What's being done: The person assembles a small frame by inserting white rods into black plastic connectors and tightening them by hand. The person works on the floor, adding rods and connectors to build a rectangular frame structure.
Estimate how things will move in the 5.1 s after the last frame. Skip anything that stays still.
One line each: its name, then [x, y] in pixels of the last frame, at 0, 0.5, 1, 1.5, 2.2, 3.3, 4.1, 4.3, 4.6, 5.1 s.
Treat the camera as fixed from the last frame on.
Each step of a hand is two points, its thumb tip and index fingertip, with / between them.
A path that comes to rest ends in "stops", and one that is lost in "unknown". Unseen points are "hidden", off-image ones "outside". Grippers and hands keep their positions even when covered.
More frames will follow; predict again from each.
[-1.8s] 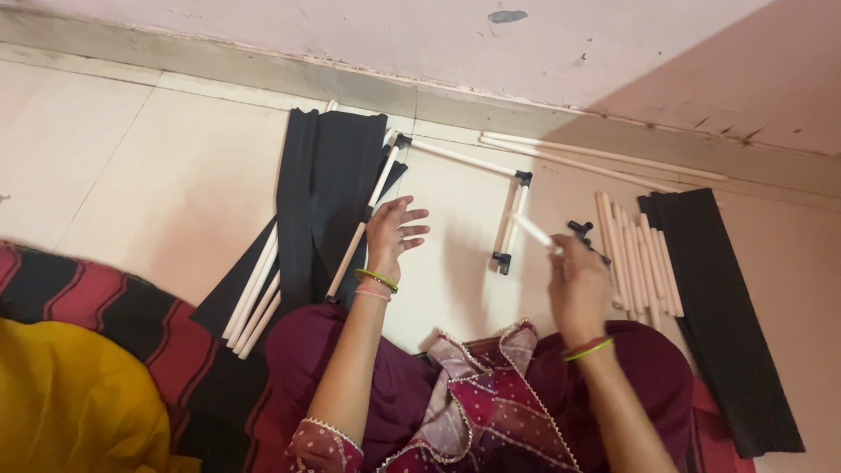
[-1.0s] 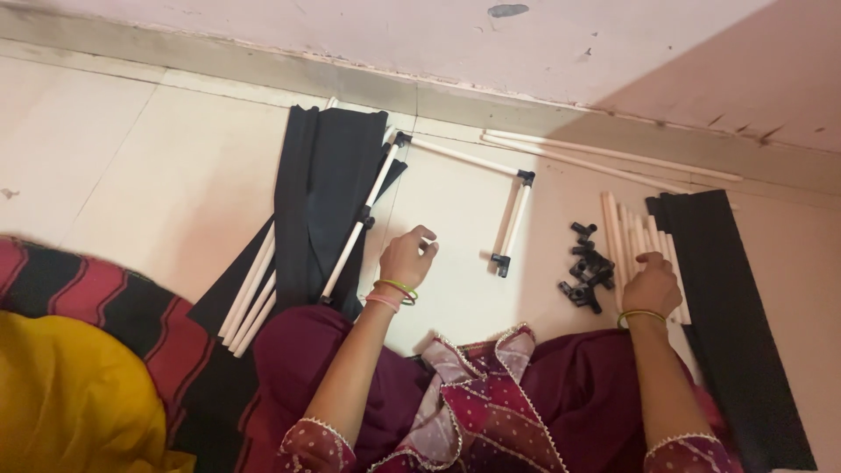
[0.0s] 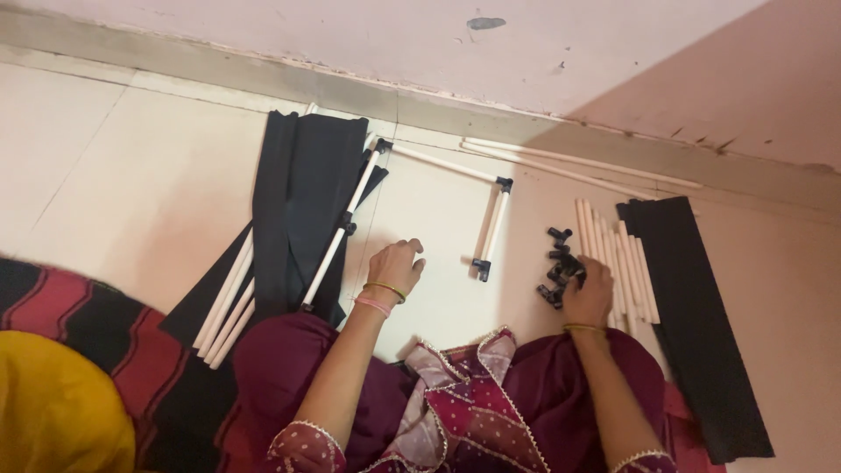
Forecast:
white rod frame with black connectors: [347, 221] [347, 221] [342, 226] [328, 242] [328, 244] [442, 196] [510, 102] [527, 121] [504, 168] [479, 208]
black plastic connector: [482, 268] [482, 268] [464, 281] [443, 287] [440, 297] [533, 268] [434, 295] [455, 283] stops
short white rod: [495, 226] [495, 226] [486, 241] [476, 247] [475, 244] [519, 161] [332, 251] [373, 250] [402, 255] [391, 257]
white rod with black corner connector: [445, 164] [445, 164] [443, 174] [438, 184] [440, 178] [514, 59] [359, 69] [394, 89] [392, 150] [372, 187]
black fabric sheet: [305, 204] [305, 204] [305, 204] [305, 204] [305, 204] [350, 209] [394, 209] stops
left hand: [422, 261]/[418, 252] [422, 266]/[419, 257] [435, 272]/[433, 266] [451, 248]/[471, 254] [462, 268]/[478, 262] [415, 218]/[428, 206] [379, 207]/[404, 192] [377, 207]/[400, 194] [329, 216]/[373, 195] [318, 219]/[370, 194]
right hand: [575, 277]/[581, 255] [485, 274]/[504, 252] [469, 283]/[479, 273] [465, 275]/[453, 270] [452, 298]/[444, 294] [544, 263]/[563, 236] [472, 287]/[478, 268] [474, 282]/[474, 262] [466, 280]/[465, 258] [471, 266]/[458, 269]

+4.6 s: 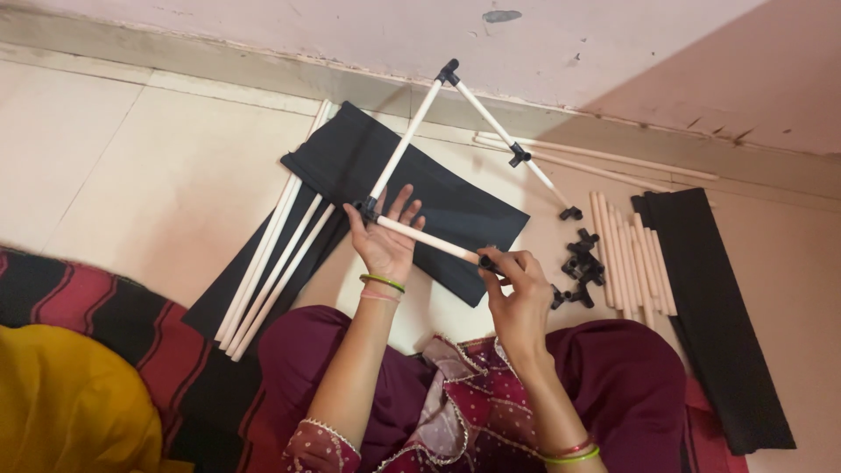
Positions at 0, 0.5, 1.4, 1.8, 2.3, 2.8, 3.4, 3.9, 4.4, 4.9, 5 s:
white rod frame with black connectors: [520, 155] [494, 196] [487, 194] [489, 196] [485, 194] [493, 196] [490, 184] [517, 172] [506, 188] [500, 185] [438, 164]
black plastic connector: [489, 263] [475, 269] [458, 285] [457, 287] [453, 287] [467, 287] [519, 276] [536, 279] [536, 279] hidden hidden
short white rod: [427, 239] [416, 242] [402, 254] [401, 253] [400, 257] [403, 264] [400, 267] [434, 272] [438, 301] [452, 288] [490, 294]
white rod with black corner connector: [406, 139] [385, 177] [376, 182] [377, 185] [374, 186] [378, 192] [379, 184] [406, 188] [400, 217] [399, 228] [334, 203]
left hand: [343, 206]/[387, 185] [333, 210]/[384, 185] [330, 213]/[369, 229] [330, 217]/[369, 231] [326, 221]/[366, 236] [322, 232]/[364, 244] [338, 219]/[357, 228] [390, 243]/[390, 224] [406, 245]/[408, 250] [405, 252]/[391, 258] [350, 233]/[340, 234]
right hand: [483, 268]/[482, 246] [487, 255]/[473, 258] [444, 295]/[452, 271] [441, 301]/[452, 282] [458, 283]/[456, 281] [452, 297]/[472, 280] [524, 285]/[510, 277] [443, 282]/[442, 269] [440, 305]/[447, 314] [479, 287]/[453, 275] [525, 287]/[495, 270]

